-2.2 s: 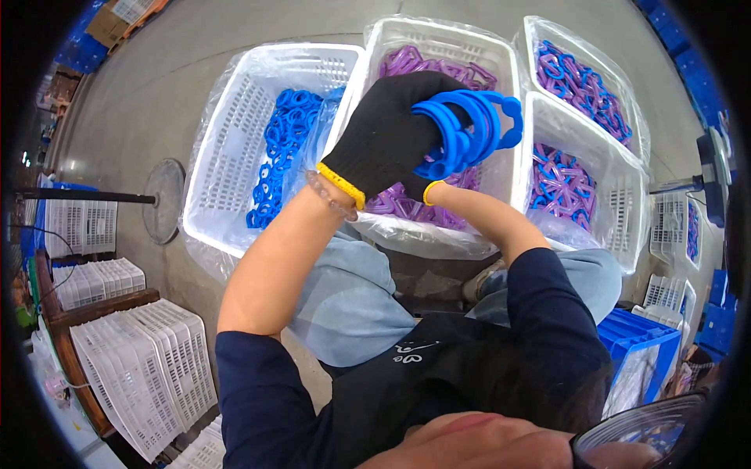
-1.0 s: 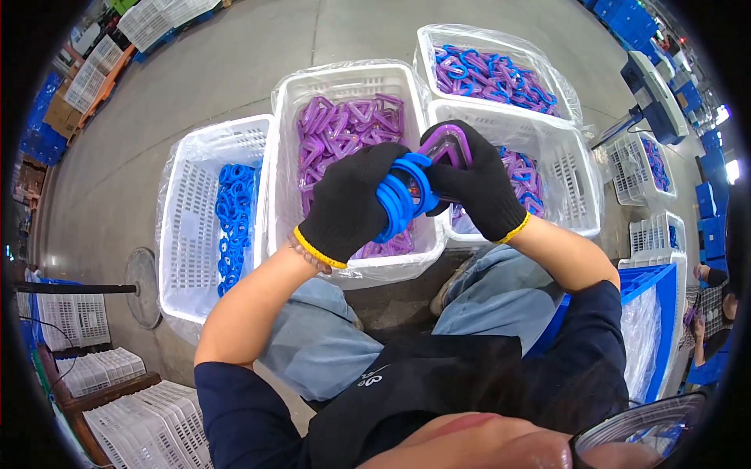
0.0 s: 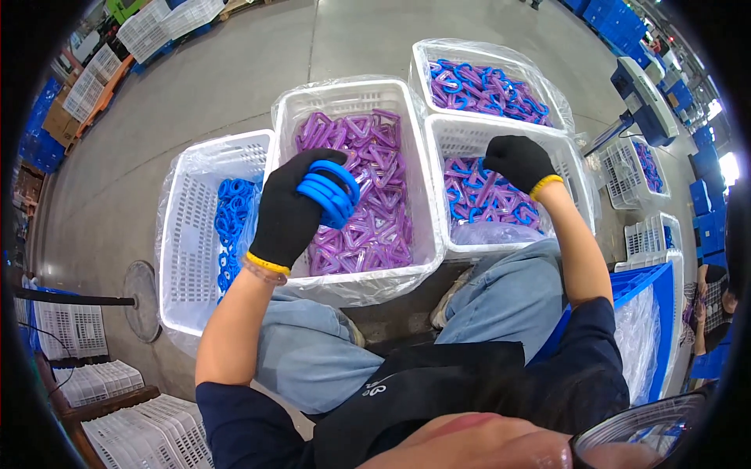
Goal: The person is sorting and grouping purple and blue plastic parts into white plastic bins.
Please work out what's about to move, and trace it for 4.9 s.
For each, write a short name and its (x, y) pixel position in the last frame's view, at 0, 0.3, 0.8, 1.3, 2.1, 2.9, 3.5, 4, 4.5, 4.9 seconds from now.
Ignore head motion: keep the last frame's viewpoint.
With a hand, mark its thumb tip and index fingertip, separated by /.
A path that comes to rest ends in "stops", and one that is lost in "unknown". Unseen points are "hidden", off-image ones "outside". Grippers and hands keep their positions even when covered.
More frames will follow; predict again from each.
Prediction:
bunch of blue plastic rings: (329, 193) (344, 188) (346, 196) (348, 187) (399, 193) (406, 211) (405, 221) (406, 228) (379, 206) (404, 231)
purple plastic triangle: hidden hidden hidden hidden (434, 157) (448, 161) (450, 165) (455, 170) (422, 203) (435, 210)
left hand: (326, 184)/(345, 160) (323, 178)/(337, 164) (343, 192)/(347, 168) (367, 179)/(376, 158) (392, 168)/(392, 152) (395, 198)/(389, 166) (409, 195)/(402, 164) (414, 197)/(411, 174) (393, 163)/(391, 151) (422, 201)/(422, 172)
right hand: (484, 164)/(491, 155) (373, 231)/(363, 211) (383, 274)/(361, 262) (357, 236)/(342, 220) (410, 183)/(410, 167) (424, 187)/(426, 169) (426, 189)/(426, 165) (439, 192)/(436, 163) (460, 182)/(436, 172) (441, 180)/(435, 166)

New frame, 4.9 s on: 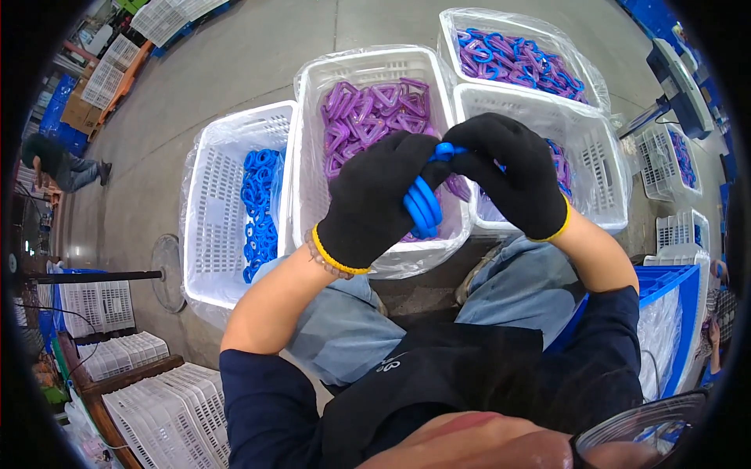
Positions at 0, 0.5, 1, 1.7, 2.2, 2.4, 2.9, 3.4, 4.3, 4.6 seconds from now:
bunch of blue plastic rings: (422, 206) (421, 187) (415, 192) (353, 173) (382, 173) (378, 173) (392, 166) (363, 131) (419, 188) (398, 184)
purple plastic triangle: (456, 185) (456, 194) (437, 185) (527, 148) hidden hidden hidden hidden hidden hidden
purple plastic triangle: hidden hidden hidden hidden hidden hidden hidden hidden (453, 138) (451, 153)
left hand: (442, 175)/(443, 143) (443, 173)/(440, 156) (435, 160)/(436, 137) (358, 146)/(366, 136) (376, 167)/(386, 146) (368, 170)/(379, 144) (380, 165)/(389, 138) (347, 136)/(358, 118) (418, 161)/(420, 127) (412, 155)/(408, 127)
right hand: (464, 153)/(457, 137) (456, 134)/(450, 142) (453, 159)/(452, 138) (523, 119)/(529, 113) (377, 208)/(360, 196) (372, 240)/(354, 226) (394, 239)/(384, 223) (381, 187)/(379, 183) (432, 160)/(430, 139) (442, 164)/(438, 136)

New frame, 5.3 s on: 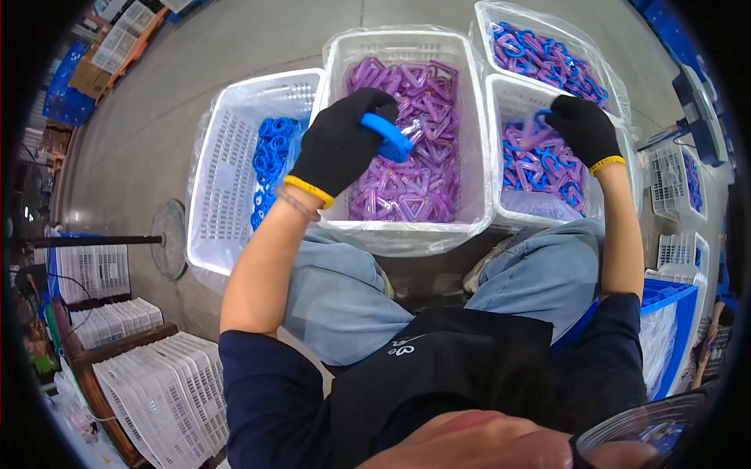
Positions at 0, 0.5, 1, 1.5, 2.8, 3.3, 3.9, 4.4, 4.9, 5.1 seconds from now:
bunch of blue plastic rings: (386, 136) (409, 127) (415, 125) (454, 135) (478, 129) (448, 130) hidden hidden (431, 83) (407, 91)
purple plastic triangle: hidden hidden hidden hidden hidden hidden hidden hidden (494, 110) (472, 109)
left hand: (394, 114)/(392, 102) (410, 117)/(414, 101) (405, 114)/(416, 99) (454, 125)/(454, 120) (469, 130)/(461, 113) (441, 127)/(434, 125) (439, 115)/(431, 99) (434, 99)/(425, 87) (410, 84)/(410, 75) (397, 80)/(402, 88)
right hand: (543, 118)/(550, 110) (438, 206)/(439, 196) (414, 181)/(402, 159) (483, 124)/(478, 92) (454, 119)/(441, 93) (449, 142)/(430, 125) (428, 183)/(410, 168) (407, 141)/(386, 127) (499, 127)/(483, 100) (483, 134)/(471, 111)

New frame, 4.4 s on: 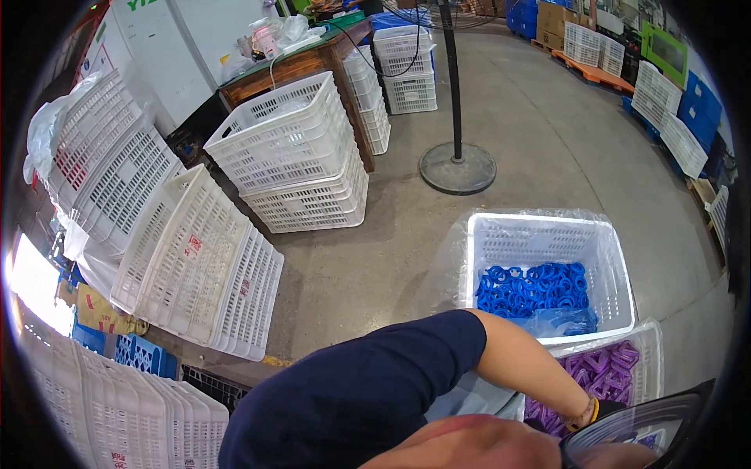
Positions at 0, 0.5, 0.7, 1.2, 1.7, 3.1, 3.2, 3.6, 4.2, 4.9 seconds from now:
bunch of blue plastic rings: hidden (634, 438) (632, 426) (613, 456) outside outside (599, 458) outside hidden hidden
purple plastic triangle: hidden outside (611, 464) outside outside outside outside outside hidden hidden
left hand: (616, 433)/(623, 422) (635, 426)/(639, 422) (640, 420)/(633, 421) (616, 450)/(624, 441) outside (609, 454)/(599, 456) (616, 447)/(605, 452) outside/(594, 463) (509, 262)/(508, 257) (506, 298)/(511, 301)
right hand: (581, 416)/(591, 396) outside/(610, 464) outside/(609, 463) outside/(613, 460) outside outside outside outside outside outside

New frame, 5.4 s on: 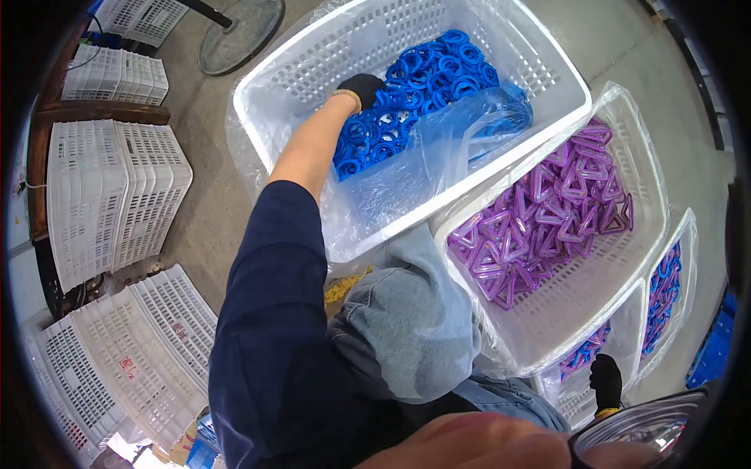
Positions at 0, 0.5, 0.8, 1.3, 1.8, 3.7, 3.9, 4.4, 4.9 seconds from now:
bunch of blue plastic rings: hidden hidden hidden hidden (395, 105) (649, 243) (642, 258) (676, 320) (662, 287)
left hand: (375, 96)/(384, 90) (410, 125)/(412, 117) (392, 114)/(401, 107) (387, 144)/(388, 141) (389, 100)/(389, 93) (674, 244)/(646, 265) (665, 264)/(623, 265) (690, 339)/(626, 341) (674, 293)/(649, 297)
right hand: (594, 364)/(595, 357) (592, 363)/(594, 355) (591, 362)/(593, 355) (592, 361)/(592, 353) (590, 363)/(592, 352) (477, 319)/(478, 290) (551, 218)/(560, 197) (579, 149)/(582, 152) (492, 201)/(507, 190)

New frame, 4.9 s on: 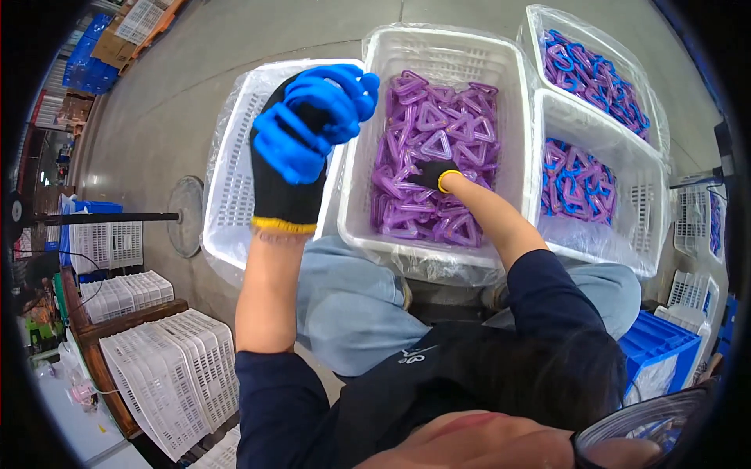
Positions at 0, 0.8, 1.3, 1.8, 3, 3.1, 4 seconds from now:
bunch of blue plastic rings: (315, 120) (451, 168) (482, 177) (441, 147) (415, 168) (484, 157) (480, 167)
purple plastic triangle: hidden (557, 149) (580, 150) (494, 170) hidden hidden hidden
left hand: (326, 107)/(344, 122) (459, 166)/(472, 150) (490, 176)/(499, 156) (478, 149)/(472, 158) (419, 133)/(448, 112) (452, 127)/(476, 94) (473, 149)/(482, 133)
right hand: (407, 178)/(416, 161) (556, 151)/(533, 119) (548, 165)/(546, 126) (546, 194)/(544, 145) (452, 167)/(452, 165) (460, 162)/(455, 150) (584, 142)/(584, 117)

